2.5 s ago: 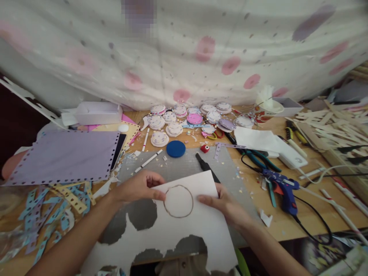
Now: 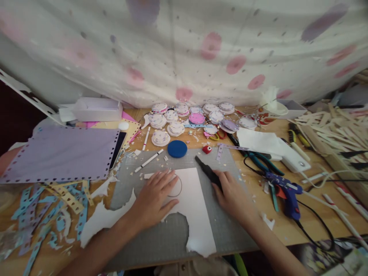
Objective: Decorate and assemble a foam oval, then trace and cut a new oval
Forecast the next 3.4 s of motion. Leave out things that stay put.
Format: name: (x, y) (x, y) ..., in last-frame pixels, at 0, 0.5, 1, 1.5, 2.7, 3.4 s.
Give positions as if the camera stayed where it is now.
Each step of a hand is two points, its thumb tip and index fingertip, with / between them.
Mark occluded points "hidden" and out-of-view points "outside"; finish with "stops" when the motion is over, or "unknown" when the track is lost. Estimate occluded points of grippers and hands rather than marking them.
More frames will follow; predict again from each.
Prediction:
black utility knife: (212, 176) (213, 190) (199, 186) (194, 184) (226, 194) (205, 214)
left hand: (175, 197)/(179, 177) (179, 198)/(176, 169) (179, 196)/(175, 169) unknown
right hand: (215, 182)/(213, 172) (217, 201)/(209, 182) (208, 199)/(198, 179) (208, 198)/(194, 178) (227, 205)/(221, 180) (217, 221)/(202, 201)

